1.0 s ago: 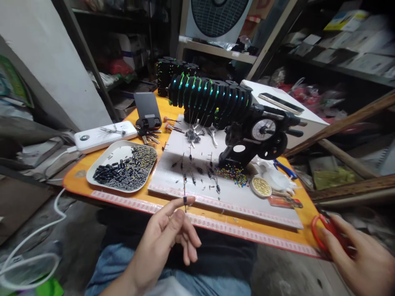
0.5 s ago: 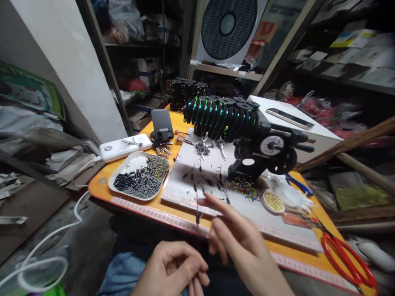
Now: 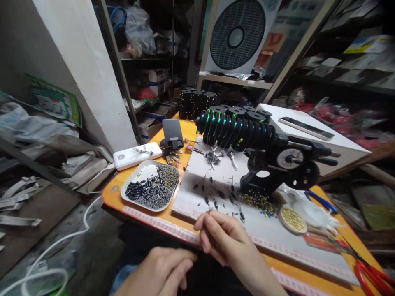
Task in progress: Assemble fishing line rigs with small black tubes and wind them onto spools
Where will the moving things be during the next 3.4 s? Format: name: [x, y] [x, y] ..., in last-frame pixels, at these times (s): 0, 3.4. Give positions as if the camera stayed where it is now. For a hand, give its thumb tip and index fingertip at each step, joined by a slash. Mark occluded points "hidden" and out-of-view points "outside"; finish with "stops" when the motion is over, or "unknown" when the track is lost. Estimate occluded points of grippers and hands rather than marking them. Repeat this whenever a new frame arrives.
left hand: [191, 259]/[199, 272] [154, 197]/[154, 202]

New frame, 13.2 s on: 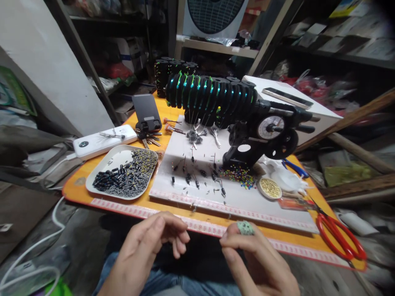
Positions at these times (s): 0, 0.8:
left hand: [165, 217]/[185, 231] [187, 233]/[191, 232]
right hand: [224, 248]/[222, 247] [293, 201]/[289, 194]

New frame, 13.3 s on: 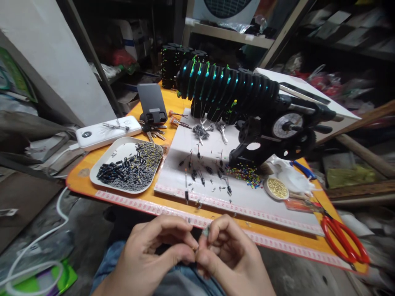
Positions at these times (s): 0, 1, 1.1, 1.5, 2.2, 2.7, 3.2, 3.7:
fishing line rig with small black tube: [186, 196] [192, 184] [185, 181] [192, 190] [193, 196] [179, 195] [172, 191] [180, 195]
left hand: [190, 247]/[192, 232] [196, 241]/[220, 248] [188, 231]/[214, 236] [181, 226]/[184, 216] [202, 227]/[221, 227] [190, 220]/[196, 229] [183, 214]/[188, 221] [195, 221]/[203, 226]
right hand: [197, 248]/[210, 247] [200, 223]/[205, 222] [207, 220]/[205, 220] [211, 234]/[211, 241] [228, 227]/[231, 229] [213, 236]/[201, 237] [216, 228]/[210, 233] [210, 229]/[204, 237]

